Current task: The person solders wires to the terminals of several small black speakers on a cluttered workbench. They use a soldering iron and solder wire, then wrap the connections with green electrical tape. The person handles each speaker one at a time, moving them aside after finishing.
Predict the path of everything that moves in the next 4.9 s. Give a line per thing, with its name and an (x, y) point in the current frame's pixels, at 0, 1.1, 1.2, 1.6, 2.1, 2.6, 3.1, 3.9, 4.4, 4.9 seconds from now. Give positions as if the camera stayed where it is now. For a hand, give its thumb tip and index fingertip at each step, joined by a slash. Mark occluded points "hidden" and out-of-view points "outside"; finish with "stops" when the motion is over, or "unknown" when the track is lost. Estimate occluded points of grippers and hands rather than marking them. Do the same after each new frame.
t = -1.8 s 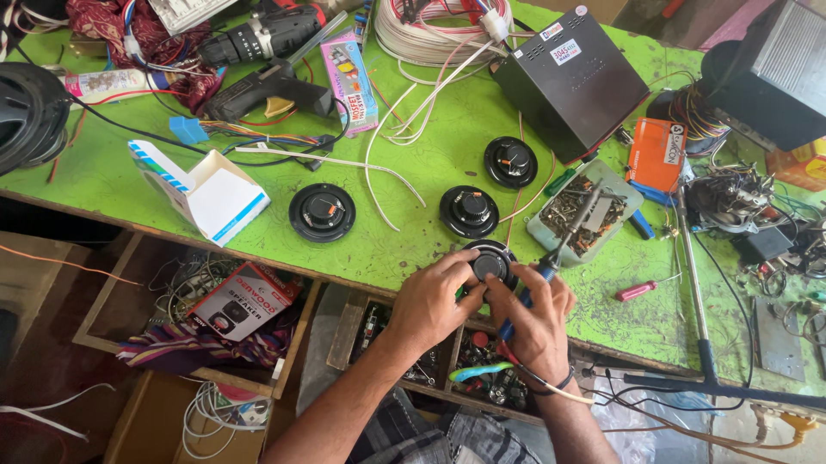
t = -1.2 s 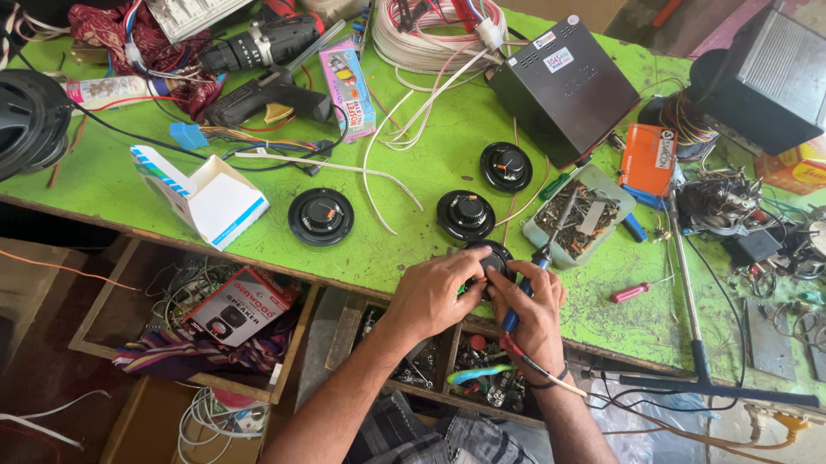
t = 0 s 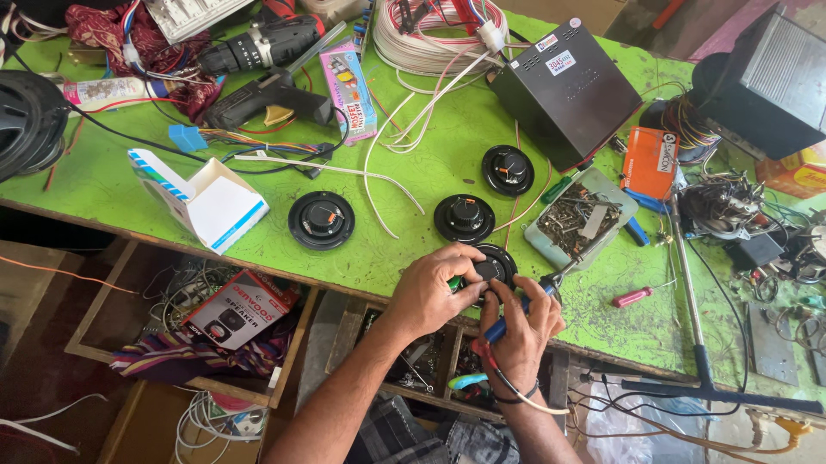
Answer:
blue soldering iron: (542, 289) (548, 269) (554, 272) (590, 347) (571, 339) (563, 340) (564, 339) (560, 338) stops
green solder wire spool: (456, 282) (448, 276) (442, 274) (432, 278) (409, 283) (410, 285) stops
left hand: (482, 290)/(472, 283) (483, 286)/(474, 262) (476, 278)/(470, 249) (434, 247)/(440, 215) (418, 262)/(426, 205) (421, 262)/(432, 217) (422, 261)/(433, 218) (423, 263)/(436, 221) stops
right hand: (489, 300)/(494, 281) (491, 302)/(504, 271) (498, 303)/(511, 274) (577, 372)/(597, 351) (610, 348)/(599, 341) (602, 346)/(591, 336) stops

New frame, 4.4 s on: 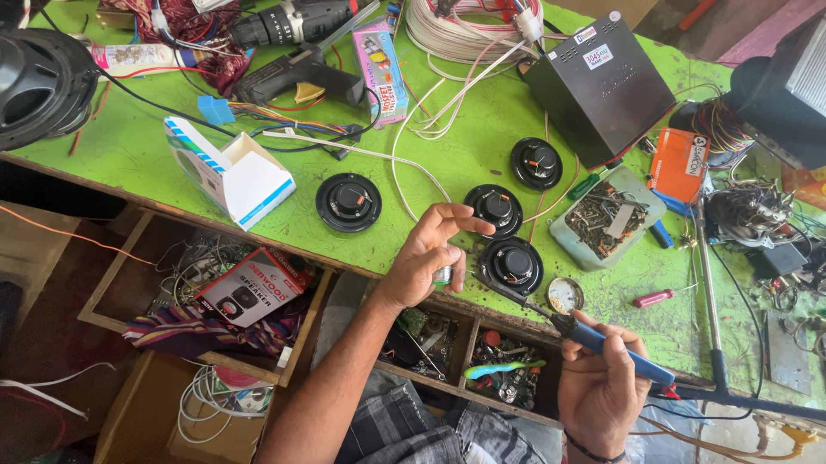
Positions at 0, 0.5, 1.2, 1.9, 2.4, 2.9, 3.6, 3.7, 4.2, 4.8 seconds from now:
blue soldering iron: (580, 333) (579, 333) (579, 332) (582, 334) (677, 361) (705, 382) (633, 375) (631, 373) (622, 372) (612, 370)
green solder wire spool: (441, 275) (443, 275) (445, 275) (445, 277) (449, 253) (445, 250) (439, 247) stops
left hand: (453, 252)/(470, 212) (454, 253)/(471, 213) (458, 253)/(473, 214) (458, 255)/(475, 215) (473, 244)/(468, 220) (494, 275)/(493, 251) (515, 284)/(517, 261) (521, 280)/(522, 261) (524, 275)/(528, 258) (517, 266)/(511, 254)
right hand: (620, 341)/(606, 333) (622, 340)/(609, 332) (621, 340)/(606, 332) (624, 341)/(609, 334) (721, 393)/(702, 383) (731, 429)/(723, 408) (663, 412)/(652, 393) (662, 411)/(652, 393) (649, 409)/(641, 393) (639, 408)/(633, 391)

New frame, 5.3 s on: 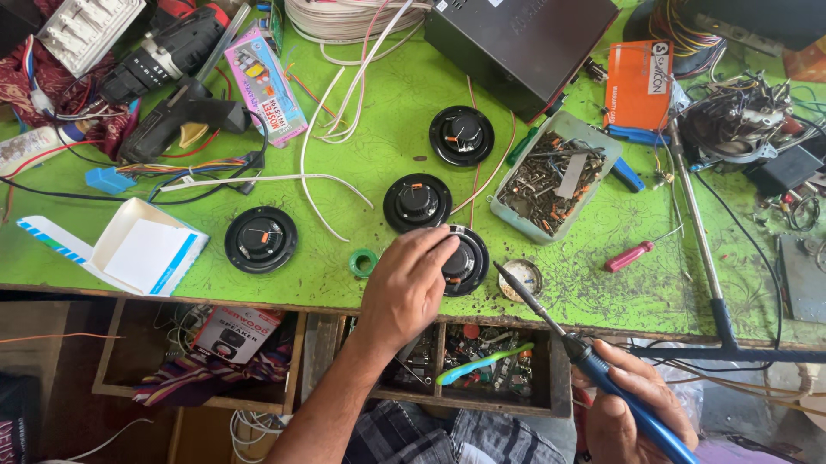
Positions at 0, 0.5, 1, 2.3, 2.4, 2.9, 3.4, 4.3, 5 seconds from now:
blue soldering iron: (583, 357) (589, 358) (579, 352) (496, 233) (495, 233) (495, 243) (491, 247) (570, 358) (569, 355)
left hand: (442, 267)/(453, 240) (453, 287)/(448, 269) (464, 281)/(445, 273) (441, 282)/(445, 259) (438, 282)/(444, 260) (450, 272)/(447, 252) (449, 280)/(443, 266) (441, 281)/(435, 274) (443, 281)/(436, 274)
right hand: (616, 398)/(613, 376) (619, 396)/(617, 376) (607, 391)/(607, 370) (469, 280)/(464, 258) (466, 280)/(463, 259) (464, 286)/(462, 267) (462, 296)/(459, 271) (592, 392)/(597, 372) (591, 380)/(592, 360)

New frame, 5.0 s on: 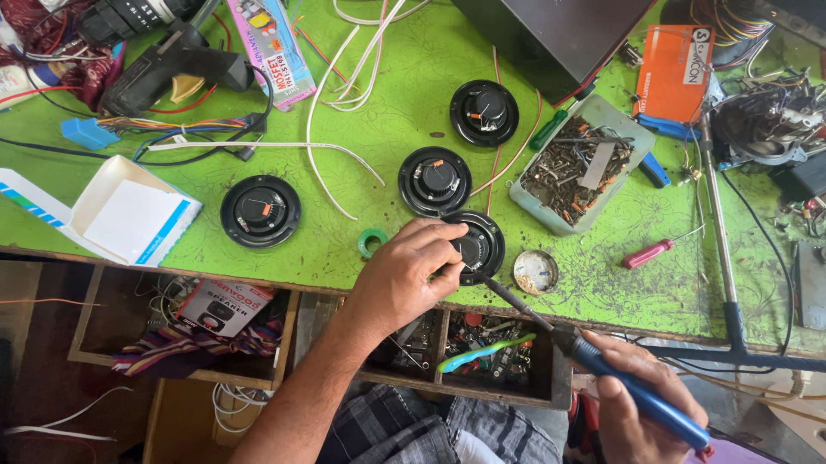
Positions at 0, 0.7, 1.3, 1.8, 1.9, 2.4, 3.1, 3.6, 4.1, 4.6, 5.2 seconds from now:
blue soldering iron: (583, 352) (585, 341) (584, 344) (568, 367) (565, 373) (570, 360) (677, 290) (668, 250) stops
right hand: (605, 379)/(607, 359) (621, 365)/(615, 345) (619, 370)/(615, 350) (582, 400)/(594, 376) (582, 400)/(593, 379) (588, 391)/(597, 366) (640, 323)/(645, 321) (594, 273)/(605, 259) stops

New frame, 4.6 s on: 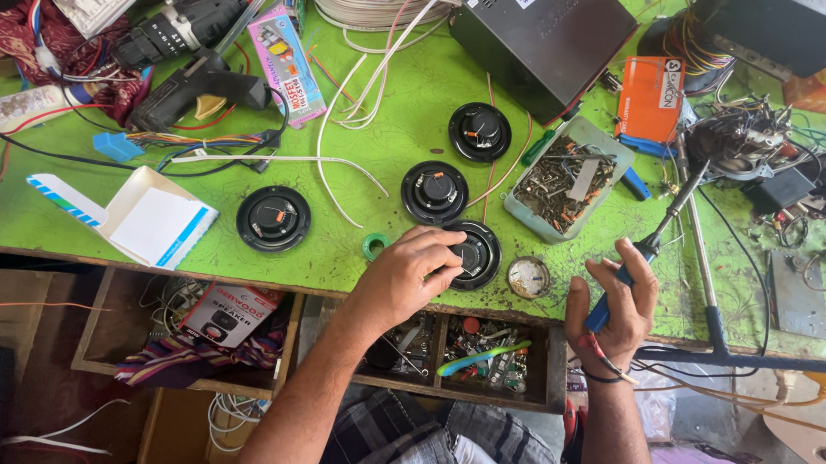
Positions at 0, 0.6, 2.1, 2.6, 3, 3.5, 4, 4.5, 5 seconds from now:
blue soldering iron: (643, 253) (644, 252) (639, 252) (639, 253) (640, 253) (639, 253) (639, 253) (641, 252) (546, 276)
small black speaker: (467, 254) (465, 256) (349, 190) stops
small black speaker: (480, 133) (480, 133) (480, 133) (480, 133) (480, 133) (481, 133) (480, 133) (484, 221) (482, 268)
left hand: (457, 275)/(453, 264) (464, 279)/(459, 261) (366, 203)/(353, 156) (350, 188)/(349, 164) (453, 154)/(453, 94) (465, 132)/(498, 108) (470, 138)/(491, 113) (466, 232)/(480, 199) (466, 293)/(483, 271)
right hand: (579, 279)/(589, 265) (582, 276)/(592, 263) (582, 278)/(591, 265) (583, 279)/(590, 265) (584, 280)/(592, 265) (581, 281)/(590, 267) (582, 281)/(590, 266) (583, 280)/(592, 266) (493, 313)/(503, 292)

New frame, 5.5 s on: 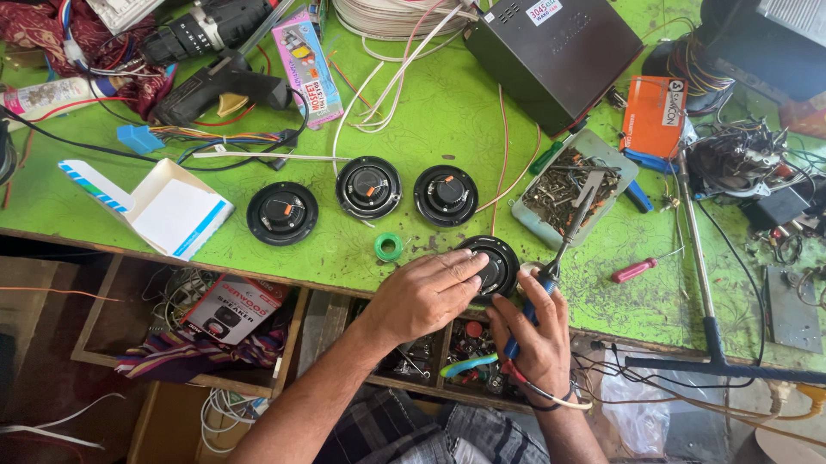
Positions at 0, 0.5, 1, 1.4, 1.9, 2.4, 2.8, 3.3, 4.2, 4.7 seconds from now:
blue soldering iron: (545, 281) (543, 280) (560, 284) (620, 282) (650, 304) (603, 305) (597, 307) (640, 280) (618, 399) (616, 397)
green solder wire spool: (388, 246) (388, 246) (388, 246) (399, 255) (464, 344) (461, 357) (469, 363) (431, 300) (436, 322) (437, 323)
small round flux tin: (530, 275) (530, 275) (530, 275) (530, 275) (553, 316) (515, 333) (512, 333) (558, 282) stops
left hand: (474, 296)/(478, 279) (475, 293)/(463, 290) (476, 286)/(474, 257) (409, 270)/(402, 235) (476, 356)/(481, 333) (484, 355)/(477, 343) (488, 355)/(480, 346) (465, 299)/(453, 294) (469, 323)/(466, 323) (472, 325)/(467, 328)
right hand: (494, 314)/(498, 297) (494, 315)/(495, 298) (508, 317)/(514, 301) (529, 314)/(573, 279) (529, 335)/(581, 309) (497, 358)/(545, 324) (500, 359)/(542, 325) (571, 325)/(602, 290) (682, 429)/(664, 424) (681, 428)/(661, 423)

